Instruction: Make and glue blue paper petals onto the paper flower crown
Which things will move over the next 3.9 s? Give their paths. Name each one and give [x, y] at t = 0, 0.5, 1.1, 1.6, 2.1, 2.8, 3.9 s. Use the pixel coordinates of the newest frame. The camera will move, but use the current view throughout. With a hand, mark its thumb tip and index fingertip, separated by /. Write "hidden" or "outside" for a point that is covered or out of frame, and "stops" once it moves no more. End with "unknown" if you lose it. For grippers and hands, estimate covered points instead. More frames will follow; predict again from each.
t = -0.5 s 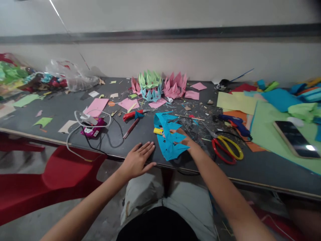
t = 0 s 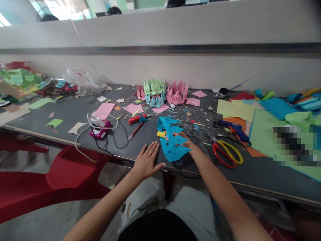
blue paper petal crown: hidden hidden [147, 132] [151, 136] [160, 132] [167, 123] [160, 107]
yellow glue stick: hidden hidden [180, 126] [178, 129] [167, 135] stops
left hand: [165, 165]/[159, 145] [158, 158]/[152, 145] [131, 131]/[134, 136] [134, 133]/[134, 131] [139, 124]/[144, 126] [152, 131]/[149, 122] [145, 106]/[146, 107]

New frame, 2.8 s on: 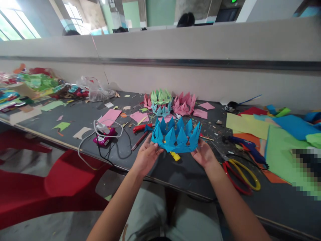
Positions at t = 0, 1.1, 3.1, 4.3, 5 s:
blue paper petal crown: [176, 136] [168, 119] [162, 102] stops
left hand: [159, 144]/[156, 133] [153, 116]/[154, 117] unknown

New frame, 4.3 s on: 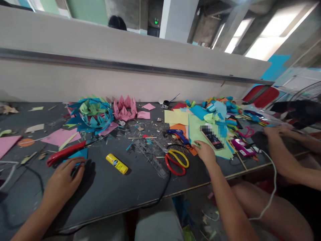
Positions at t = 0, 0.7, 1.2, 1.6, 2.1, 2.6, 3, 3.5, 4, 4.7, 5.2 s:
peach paper sheets: hidden hidden hidden hidden hidden [193, 137] [190, 134] [196, 132] [196, 123] [127, 145] [113, 180]
left hand: [85, 166]/[86, 162] [84, 166]/[86, 162] [83, 166]/[86, 163] [85, 166]/[87, 163] [85, 165]/[87, 163] [85, 165]/[87, 163] [85, 165]/[88, 163] [83, 166]/[88, 164] [84, 166]/[87, 164] [96, 167]/[108, 161] [98, 183]/[101, 178]
right hand: [193, 144]/[193, 142] [194, 144]/[191, 141] [194, 142]/[191, 138] [195, 136]/[193, 138] [188, 138]/[190, 135] [189, 136]/[189, 134] [194, 135]/[190, 133] [200, 125]/[201, 125] [205, 110]/[206, 113] [126, 174]/[124, 173] [132, 201]/[131, 181]

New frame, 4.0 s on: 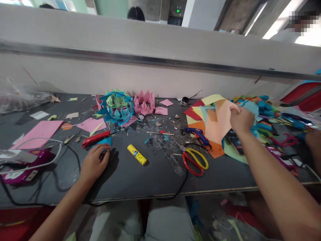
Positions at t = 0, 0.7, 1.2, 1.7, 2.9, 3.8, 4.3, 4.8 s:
yellow glue stick: [137, 155] [137, 155] hidden hidden hidden hidden hidden [112, 157]
peach paper sheets: [220, 122] [148, 137] [134, 166] [125, 182] [125, 179] [123, 176] [112, 185] [76, 225]
pale yellow paper: [213, 100] [213, 100] [213, 100] [213, 100] [199, 136] [212, 107] [209, 116] [209, 116]
left hand: [109, 151]/[111, 149] [121, 153]/[130, 149] [121, 167]/[123, 164] [104, 173]/[99, 159] [105, 172]/[100, 157] [97, 172]/[88, 159] [85, 180]/[86, 168] [44, 221]/[54, 212]
right hand: [233, 108]/[233, 111] [148, 163]/[144, 162] [152, 189]/[150, 170] [194, 149]/[199, 139] [209, 143]/[210, 140] [226, 105]/[227, 102] [159, 166]/[158, 157] [116, 169]/[111, 159]

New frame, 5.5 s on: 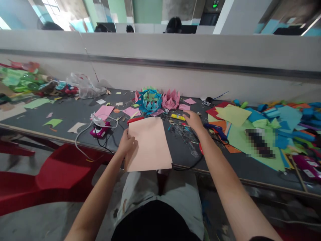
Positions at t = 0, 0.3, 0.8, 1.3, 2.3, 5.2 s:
peach paper sheets: [148, 144] [149, 143] [149, 143] [146, 140] [146, 140] [129, 147]
clear plastic ruler: [190, 142] [190, 142] [190, 131] [206, 138] [217, 143] [217, 143]
left hand: [134, 139]/[131, 129] [135, 137]/[131, 123] [133, 139]/[138, 131] [130, 137]/[132, 129] [130, 136]/[131, 128] [116, 133]/[113, 130]
right hand: [184, 116]/[182, 112] [187, 142]/[187, 136] [200, 140]/[196, 134] [213, 145]/[210, 141] [170, 134]/[171, 128] unknown

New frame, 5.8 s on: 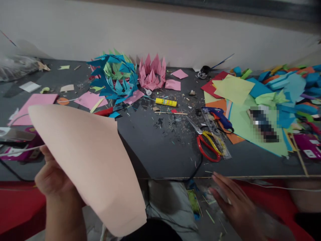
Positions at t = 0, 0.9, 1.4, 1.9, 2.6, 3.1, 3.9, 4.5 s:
peach paper sheets: [95, 164] [101, 155] [104, 158] [105, 158] [116, 165] [122, 173] [122, 166] [122, 166]
clear plastic ruler: [217, 134] [217, 134] [217, 134] [211, 126] [205, 133] [214, 142] stops
red-handled screwdriver: [104, 112] [104, 112] [104, 112] [104, 112] [104, 112] [104, 112] [81, 127] [205, 150]
left hand: [52, 149]/[46, 146] [70, 157]/[55, 142] [73, 156]/[63, 141] [72, 157]/[63, 143] [83, 163]/[82, 149] [93, 147]/[99, 145] [84, 137]/[84, 139] [142, 136]/[146, 135]
right hand: [215, 190]/[212, 175] [212, 190]/[205, 188] [221, 166]/[217, 162] [210, 129]/[212, 126] [205, 139]/[206, 135] [151, 165]/[147, 160] [141, 170]/[138, 161] [196, 153]/[195, 141]

